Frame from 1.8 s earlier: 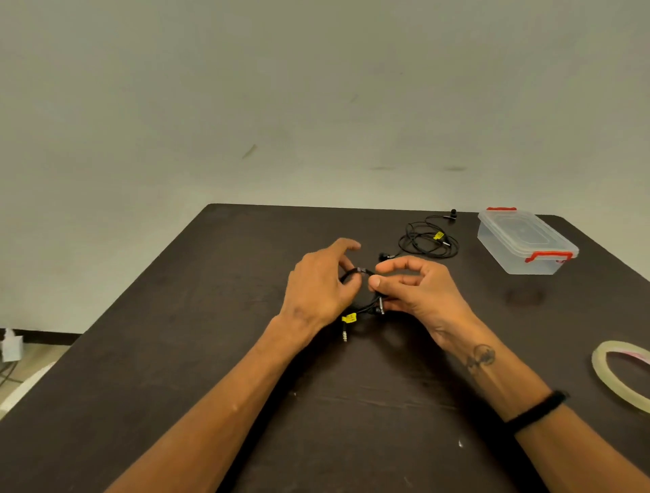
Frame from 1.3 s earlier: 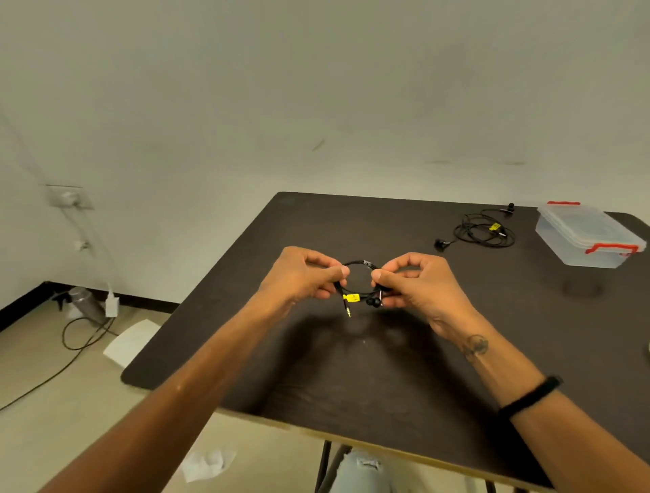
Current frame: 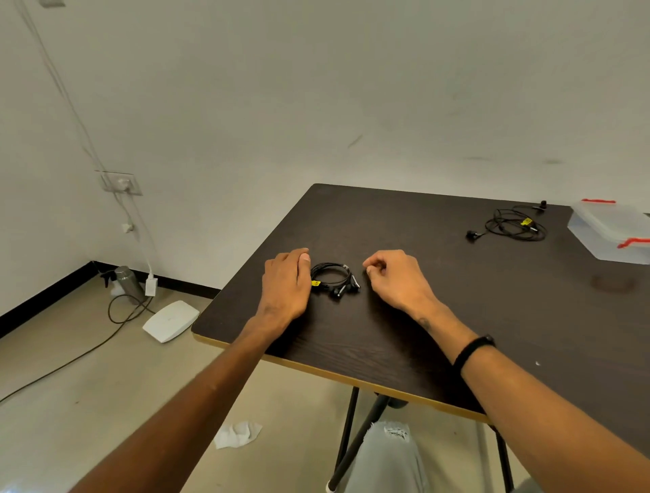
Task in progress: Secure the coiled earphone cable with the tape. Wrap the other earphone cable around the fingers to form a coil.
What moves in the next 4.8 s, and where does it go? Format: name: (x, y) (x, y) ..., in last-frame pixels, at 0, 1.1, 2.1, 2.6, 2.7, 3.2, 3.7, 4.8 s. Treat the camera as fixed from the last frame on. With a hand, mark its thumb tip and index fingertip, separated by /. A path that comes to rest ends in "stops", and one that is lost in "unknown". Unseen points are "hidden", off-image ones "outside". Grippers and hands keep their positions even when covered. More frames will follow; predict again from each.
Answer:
black wired earphones with yellow tag: (514, 224) (514, 224) (524, 250) (496, 167) (498, 155) (476, 167) (478, 215) (464, 244)
left hand: (301, 254)/(306, 254) (491, 237)/(480, 225) (521, 247)/(512, 248) (445, 94)/(442, 101) (437, 80)/(429, 88) (411, 105)/(401, 93) (435, 174)/(431, 159) (410, 216)/(393, 215)
right hand: (375, 266)/(365, 267) (535, 243)/(533, 233) (571, 194)/(562, 204) (541, 216)/(538, 233) (563, 214)/(547, 225) (581, 223)/(560, 233) (571, 218)/(554, 236) (511, 241)/(504, 229)

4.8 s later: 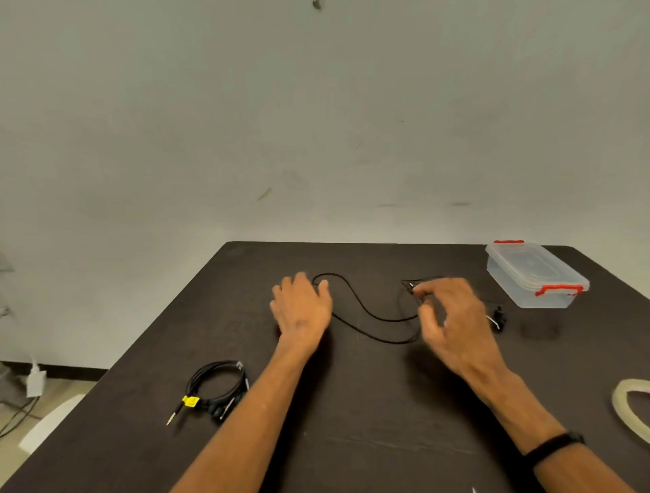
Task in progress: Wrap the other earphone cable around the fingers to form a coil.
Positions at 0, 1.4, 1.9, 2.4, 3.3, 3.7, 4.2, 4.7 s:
black wired earphones with yellow tag: (381, 313) (391, 312) (400, 287) (401, 309) (391, 322) (376, 326) (386, 330) (381, 338)
left hand: (322, 281)/(304, 280) (345, 289)/(349, 291) (321, 274)/(322, 283) (322, 273)/(319, 282) (401, 300)/(397, 281) (365, 278)/(380, 283) (365, 278)/(381, 292) (383, 295)/(379, 320)
right hand: (429, 305)/(420, 293) (396, 295)/(396, 321) (526, 241)/(515, 265) (482, 280)/(478, 281) (385, 307)/(387, 308) (380, 311)/(392, 289) (405, 286)/(398, 293) (393, 307)/(377, 298)

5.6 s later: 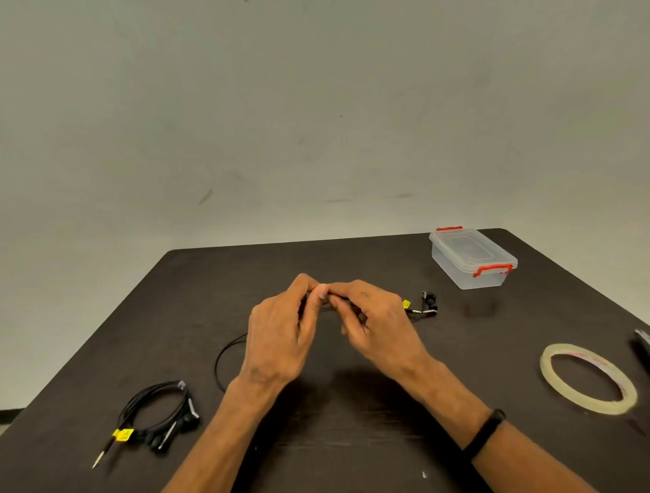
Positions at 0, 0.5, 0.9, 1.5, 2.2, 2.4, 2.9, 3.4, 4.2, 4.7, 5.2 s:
black wired earphones with yellow tag: (325, 311) (350, 298) (335, 312) (362, 301) (355, 300) (365, 306) (335, 320) (346, 315) (335, 332) (341, 323) (344, 330)
left hand: (322, 286)/(319, 301) (291, 283)/(285, 298) (323, 292)/(331, 290) (301, 286)/(299, 297) (308, 291)/(294, 310) (309, 288)/(292, 314) (327, 299)/(316, 315) (311, 304)/(302, 324) (322, 298)/(325, 319) (315, 313)/(319, 289) (320, 292)/(322, 286)
right hand: (338, 296)/(330, 284) (457, 254)/(454, 240) (333, 299)/(327, 275) (447, 264)/(442, 239) (412, 252)/(402, 252) (449, 259)/(444, 241) (341, 298)/(333, 280) (392, 262)/(387, 251) (338, 302)/(327, 279) (360, 287)/(351, 271) (358, 287)/(350, 273)

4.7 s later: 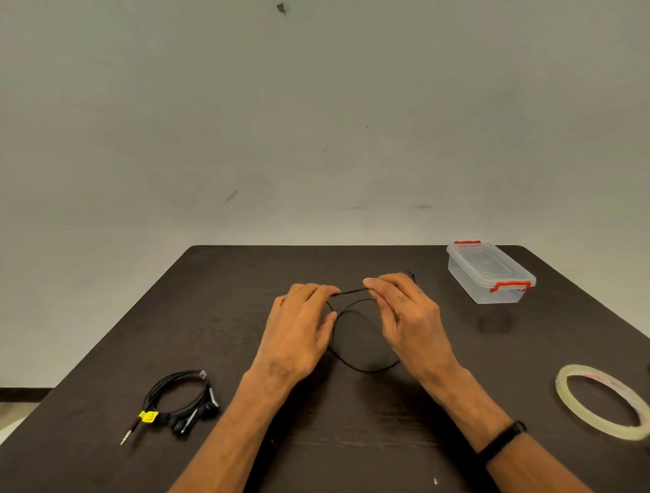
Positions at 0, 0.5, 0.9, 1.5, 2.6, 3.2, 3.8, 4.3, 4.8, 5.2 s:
black wired earphones with yellow tag: (359, 327) (362, 335) (366, 330) (369, 337) (341, 351) (403, 349) (433, 378) (447, 379) (466, 405) (448, 425)
left hand: (333, 315)/(338, 293) (340, 296)/(342, 290) (362, 306)/(367, 326) (361, 305)/(363, 331) (329, 243)/(296, 292) (402, 323)/(370, 377) (452, 352)/(426, 337) (449, 378)/(432, 404) (462, 403)/(419, 413) (452, 320)/(379, 362)
right hand: (379, 294)/(371, 277) (377, 293)/(371, 279) (385, 284)/(382, 269) (364, 290)/(353, 304) (376, 348)/(389, 381) (467, 275)/(482, 275) (447, 328)/(421, 311) (480, 328)/(460, 312) (490, 333)/(457, 326) (441, 369)/(418, 412)

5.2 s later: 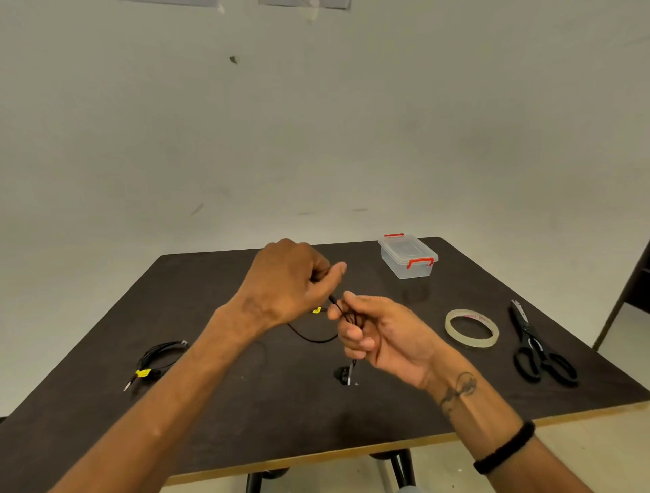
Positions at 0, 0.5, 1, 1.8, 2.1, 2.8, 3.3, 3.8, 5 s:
black wired earphones with yellow tag: (345, 323) (346, 304) (388, 296) (360, 297) (379, 241) (380, 325) (405, 248) (402, 298) (405, 294)
left hand: (345, 263)/(303, 290) (337, 318)/(331, 336) (347, 309)/(304, 354) (353, 295)/(351, 311) (355, 295)/(353, 349) (388, 246)/(346, 269) (403, 300)/(389, 353) (372, 241)/(323, 269) (385, 302)/(349, 325)
right hand: (343, 295)/(329, 319) (395, 235)/(324, 258) (429, 237)/(368, 255) (419, 214)/(326, 257) (439, 164)/(355, 193) (400, 247)/(359, 326) (480, 183)/(381, 206) (419, 231)/(372, 293) (424, 223)/(373, 277)

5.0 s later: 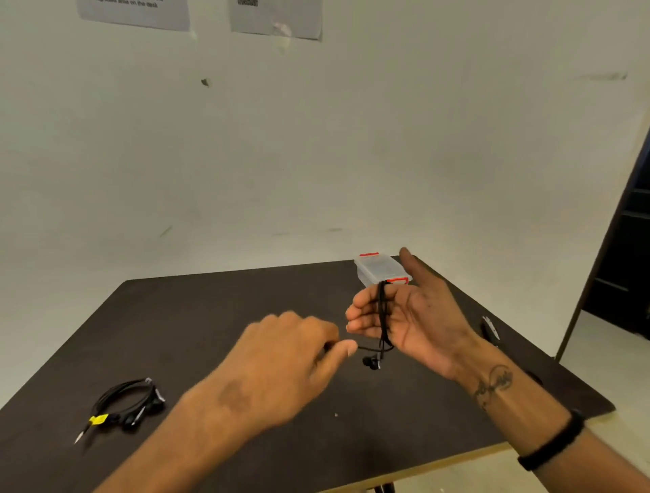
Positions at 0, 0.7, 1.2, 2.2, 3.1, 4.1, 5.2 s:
black wired earphones with yellow tag: (383, 323) (360, 349) (342, 343) (286, 323) (291, 320) (279, 333) (278, 321)
left hand: (363, 334)/(327, 359) (335, 344)/(347, 337) (333, 328)/(347, 336) (283, 320)/(282, 319) (275, 321)/(283, 300) (260, 308)/(257, 305) (263, 320)/(263, 307)
right hand: (398, 250)/(350, 305) (352, 292)/(386, 349) (337, 290)/(369, 335) (294, 311)/(290, 309) (301, 308)/(297, 307) (288, 320)/(283, 317) (292, 311)/(289, 308)

